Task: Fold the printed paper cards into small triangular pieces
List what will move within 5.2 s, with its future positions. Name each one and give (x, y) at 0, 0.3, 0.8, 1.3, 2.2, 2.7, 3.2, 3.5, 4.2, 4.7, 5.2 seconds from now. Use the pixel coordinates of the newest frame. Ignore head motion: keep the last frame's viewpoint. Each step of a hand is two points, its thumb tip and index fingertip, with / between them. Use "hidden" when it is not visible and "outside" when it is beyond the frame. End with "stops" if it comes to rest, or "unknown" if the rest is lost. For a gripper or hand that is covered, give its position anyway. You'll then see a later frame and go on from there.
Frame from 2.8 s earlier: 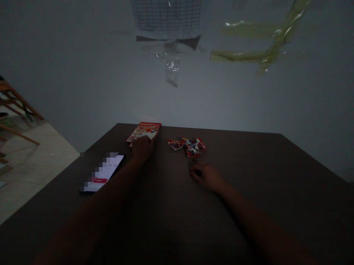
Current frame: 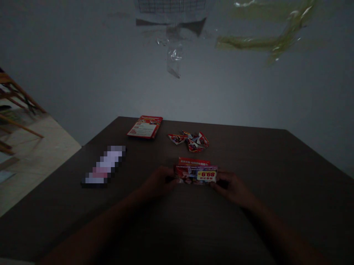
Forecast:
right hand: (212, 184)/(209, 185) (211, 179)/(213, 185) (210, 176)/(211, 174) (212, 175)/(215, 176) (210, 174)/(213, 173) stops

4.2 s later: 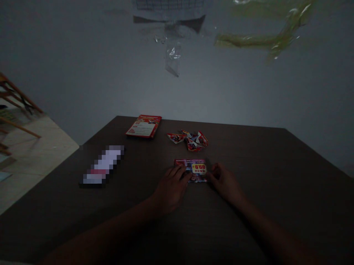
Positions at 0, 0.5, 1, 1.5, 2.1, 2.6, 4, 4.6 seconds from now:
right hand: (208, 174)/(211, 172) (208, 174)/(211, 173) (209, 175)/(210, 173) (208, 175)/(210, 173) (208, 175)/(210, 174) (208, 175)/(210, 174) (195, 196)/(191, 183) (198, 195)/(194, 187)

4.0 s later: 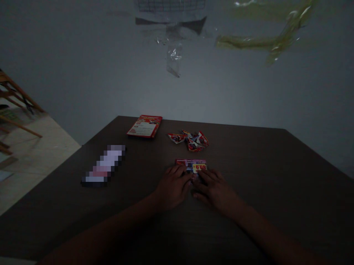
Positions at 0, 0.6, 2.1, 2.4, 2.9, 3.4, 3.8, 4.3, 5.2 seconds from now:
colorful printed paper flyer: (191, 170) (191, 170) (193, 169) (194, 170) (197, 176) (198, 178) (198, 178) (199, 178) (196, 187)
left hand: (190, 183)/(195, 176) (185, 182)/(193, 175) (180, 174)/(184, 171) (178, 165)/(179, 167) (181, 171)/(179, 158) (190, 201)/(195, 178) (190, 199)/(194, 182) (189, 195)/(193, 184) (180, 185)/(186, 186)
right hand: (196, 195)/(192, 182) (199, 194)/(195, 186) (213, 178)/(209, 176) (214, 173)/(212, 169) (213, 169)/(213, 164) (211, 172)/(211, 168) (210, 172)/(211, 168) (210, 172)/(211, 169) (212, 184)/(204, 182)

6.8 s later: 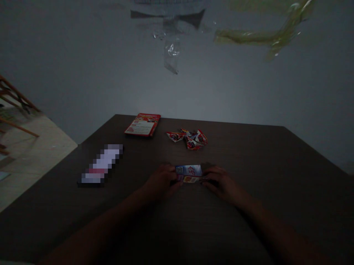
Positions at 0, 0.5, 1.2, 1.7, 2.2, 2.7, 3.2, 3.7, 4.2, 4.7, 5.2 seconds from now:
colorful printed paper flyer: (190, 174) (197, 173) (196, 170) (196, 161) (198, 165) (187, 186) (191, 182) (191, 185) stops
left hand: (181, 184)/(179, 183) (180, 171)/(181, 167) (181, 174)/(186, 169) (182, 173)/(185, 172) (181, 175)/(182, 179) (191, 174)/(191, 173) (190, 171)/(191, 174) (189, 170)/(190, 170) stops
right hand: (205, 184)/(201, 181) (211, 172)/(210, 171) (213, 174)/(209, 167) (214, 173)/(211, 171) (216, 170)/(215, 172) (203, 182)/(204, 184) (203, 174)/(203, 168) (202, 174)/(201, 173) (204, 173)/(202, 172) stops

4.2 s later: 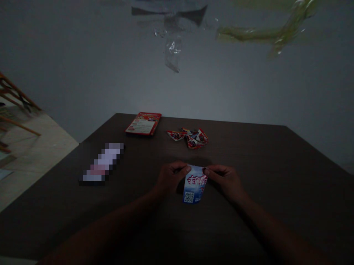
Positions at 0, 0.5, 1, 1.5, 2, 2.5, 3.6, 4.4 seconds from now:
colorful printed paper flyer: (195, 184) (194, 184) (193, 185) (190, 185) (194, 186) (196, 186) (192, 163) (200, 180)
left hand: (190, 168)/(192, 169) (190, 169)/(193, 170) (190, 168)/(191, 169) (187, 166)/(188, 169) (189, 169)/(189, 170) (205, 168)/(204, 169) (191, 148)/(190, 151) (188, 176)/(186, 178)
right hand: (205, 172)/(203, 171) (204, 172)/(204, 172) (206, 173)/(204, 171) (203, 174)/(202, 173) (205, 174)/(204, 176) (205, 172)/(205, 175) (207, 168)/(207, 175) (209, 166)/(209, 166)

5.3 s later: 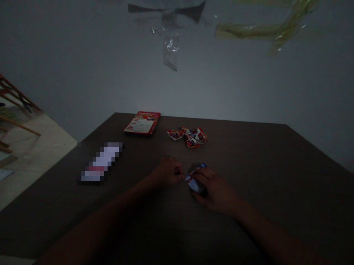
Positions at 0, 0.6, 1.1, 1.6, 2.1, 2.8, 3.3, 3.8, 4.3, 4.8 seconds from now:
colorful printed paper flyer: (196, 179) (195, 180) (196, 180) (196, 180) (193, 168) stops
left hand: (183, 178)/(180, 175) (183, 177)/(182, 177) (185, 181)/(186, 178) (188, 179)/(186, 179) (185, 170)/(181, 176) (184, 175)/(177, 179) (184, 176)/(178, 179) (188, 177)/(179, 180) stops
right hand: (196, 195)/(190, 178) (197, 189)/(190, 183) (197, 180)/(192, 180) (198, 180)/(197, 169) (197, 189)/(199, 160) (199, 184)/(194, 184) (199, 175)/(200, 181) (199, 172)/(200, 177) (201, 172)/(203, 178) (200, 174)/(203, 179)

